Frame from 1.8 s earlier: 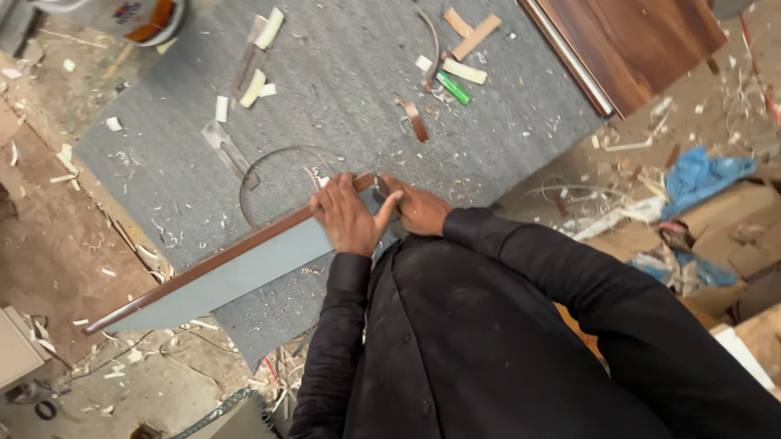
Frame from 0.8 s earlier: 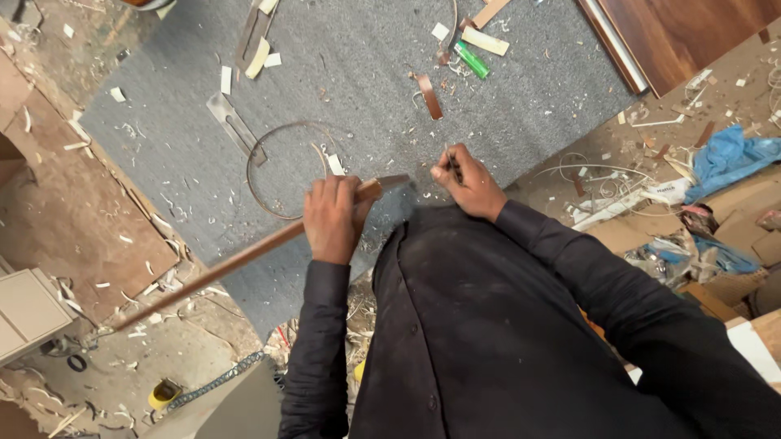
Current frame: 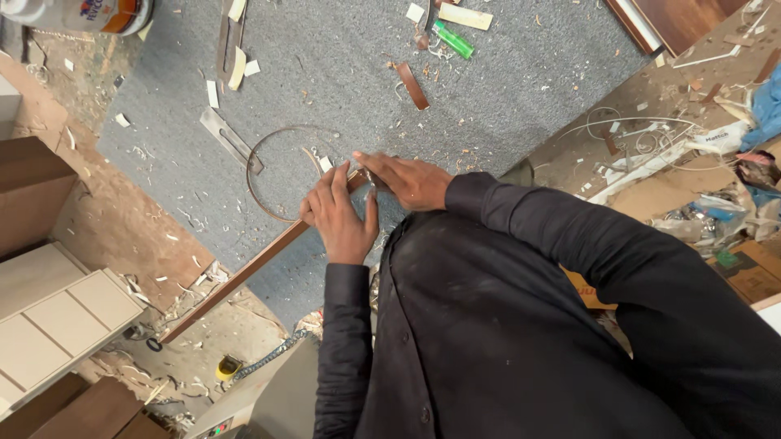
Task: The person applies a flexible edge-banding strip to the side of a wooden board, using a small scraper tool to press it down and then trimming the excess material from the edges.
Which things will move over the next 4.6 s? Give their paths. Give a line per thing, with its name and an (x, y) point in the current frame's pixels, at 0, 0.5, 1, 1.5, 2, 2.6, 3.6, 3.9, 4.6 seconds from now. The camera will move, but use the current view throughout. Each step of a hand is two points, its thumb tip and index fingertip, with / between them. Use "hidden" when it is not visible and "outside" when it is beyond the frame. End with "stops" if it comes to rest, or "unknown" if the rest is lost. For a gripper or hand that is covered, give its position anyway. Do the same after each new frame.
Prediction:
wooden board with brown edge banding: (269, 254) (271, 249) (270, 249) (274, 249) (283, 237) (281, 238) (286, 234) (283, 256) (160, 304)
small flat metal scraper blade: (371, 178) (371, 175) (370, 175) (372, 174) (376, 177) (372, 174) (389, 167) (394, 175) (432, 160)
left hand: (372, 192)/(343, 162) (396, 189)/(346, 168) (389, 184)/(348, 172) (383, 181)/(350, 172) (391, 183)/(349, 168) (380, 177)/(349, 170) (293, 220)/(303, 214) (240, 284)/(230, 313) (160, 339)/(149, 344)
right hand: (382, 188)/(358, 152) (384, 194)/(355, 152) (379, 185)/(356, 147) (382, 186)/(360, 147) (389, 186)/(361, 150) (383, 185)/(361, 143) (388, 180)/(370, 159) (389, 186)/(371, 177) (423, 171)/(402, 135)

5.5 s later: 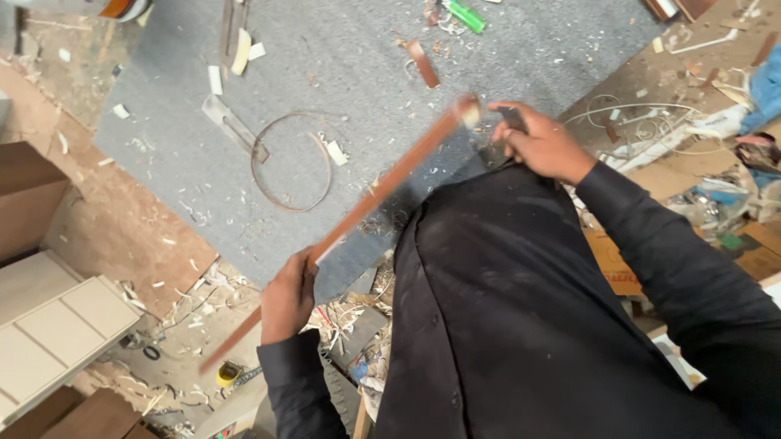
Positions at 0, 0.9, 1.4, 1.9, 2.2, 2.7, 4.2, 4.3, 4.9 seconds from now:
wooden board with brown edge banding: (342, 232) (329, 213) (334, 207) (331, 215) (341, 207) (347, 199) (351, 200) (345, 207) (330, 213)
small flat metal scraper blade: (514, 121) (491, 115) (483, 89) (482, 131) (455, 128) (443, 137) (442, 140) (447, 144) (455, 150)
curled brown edge-banding offcut: (469, 110) (452, 111) (467, 91) (451, 105) (451, 109) (447, 115) (455, 119) (456, 123) (460, 125)
left hand: (312, 267)/(308, 249) (400, 161)/(386, 142) (399, 156)/(387, 138) (398, 154)/(385, 135) (401, 155)/(395, 125) (440, 152)/(404, 124) (432, 138)/(420, 118) (432, 141)/(423, 115) (433, 152)/(424, 127)
right hand: (507, 132)/(489, 106) (466, 131)/(470, 105) (474, 103)/(476, 87) (476, 140)/(475, 118) (461, 137)/(452, 109) (448, 141)/(444, 117) (450, 159)/(449, 122) (453, 162)/(454, 121) (455, 157)/(459, 148)

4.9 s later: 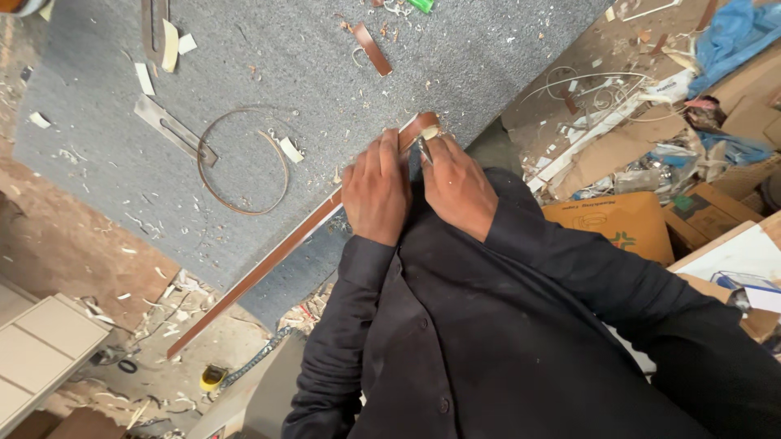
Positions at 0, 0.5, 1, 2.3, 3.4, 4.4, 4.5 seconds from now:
wooden board with brown edge banding: (299, 235) (287, 241) (289, 243) (289, 253) stops
small flat metal scraper blade: (425, 150) (426, 152) (426, 150) (421, 142) (417, 142) (440, 100) (452, 115)
curled brown edge-banding offcut: (427, 123) (427, 127) (428, 126) (419, 120) (415, 120) outside outside
right hand: (426, 158)/(429, 147) (427, 164)/(429, 152) (426, 158)/(430, 147) (422, 153)/(422, 141) (419, 156)/(420, 142) (437, 115)/(432, 95) (444, 125)/(438, 102)

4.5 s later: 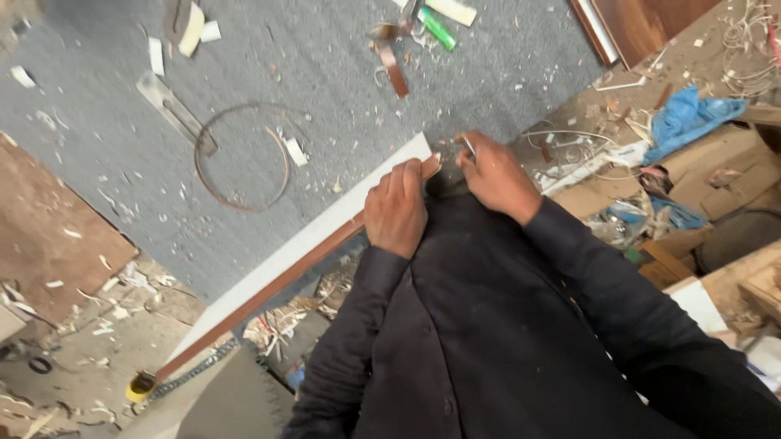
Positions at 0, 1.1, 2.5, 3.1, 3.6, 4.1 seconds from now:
wooden board with brown edge banding: (297, 254) (354, 247) (320, 264) (318, 271) (292, 277) (301, 272)
small flat metal scraper blade: (469, 148) (470, 152) (458, 128) (459, 125) stops
left hand: (414, 177)/(413, 157) (438, 172)/(429, 152) (436, 169)/(422, 157) (428, 172)/(416, 159) (416, 168)/(408, 153) (422, 165)/(408, 145)
right hand: (460, 155)/(457, 133) (456, 155)/(453, 144) (446, 143)/(441, 131) (441, 142)/(438, 143) (435, 141)/(436, 138) (434, 139)/(435, 133)

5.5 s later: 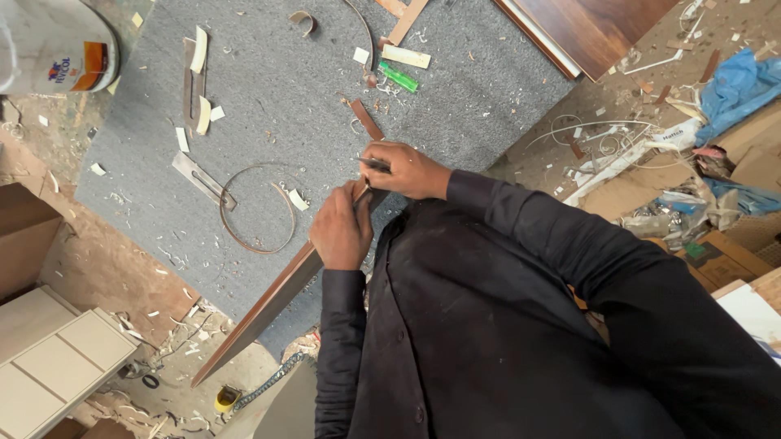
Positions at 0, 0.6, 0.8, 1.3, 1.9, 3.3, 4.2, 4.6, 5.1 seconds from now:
wooden board with brown edge banding: (287, 283) (291, 279) (291, 279) (289, 281) (288, 284) (277, 290) (273, 309) (275, 303) (273, 302)
small flat metal scraper blade: (376, 165) (395, 119) (398, 135) (377, 162) (391, 175) (378, 186) (378, 192) (395, 176) (403, 177)
right hand: (365, 175)/(367, 167) (376, 134)/(378, 137) (385, 150)/(380, 148) (364, 175)/(365, 177) (373, 195)/(375, 179) (369, 194)/(366, 180) (380, 186)/(368, 179) (387, 192)/(383, 179) (388, 187)/(385, 173)

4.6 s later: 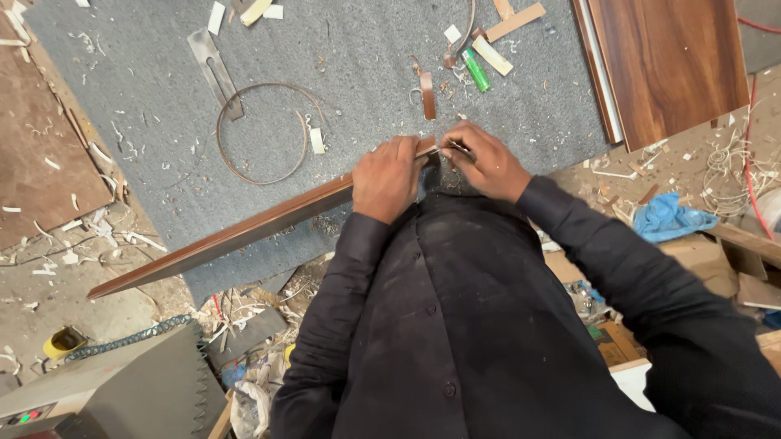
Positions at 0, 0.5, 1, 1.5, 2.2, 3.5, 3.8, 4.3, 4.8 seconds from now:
wooden board with brown edge banding: (266, 223) (275, 219) (283, 215) (293, 205) (314, 198) (312, 182) (313, 182) (312, 171) (311, 170)
small flat metal scraper blade: (459, 148) (461, 153) (463, 150) (448, 147) (440, 154) (440, 153) (438, 152) (439, 159) (442, 159)
left hand: (423, 161)/(414, 142) (431, 158)/(415, 142) (440, 149)/(410, 153) (440, 151)/(419, 144) (447, 164)/(430, 132) (449, 155)/(424, 143) (447, 152)/(423, 142) (450, 160)/(423, 137) (449, 161)/(425, 141)
right hand: (442, 160)/(445, 145) (442, 156)/(444, 142) (446, 150)/(448, 141) (444, 156)/(443, 136) (434, 169)/(435, 122) (437, 170)/(433, 125) (435, 167)/(433, 122) (438, 180)/(438, 129) (436, 178)/(440, 131)

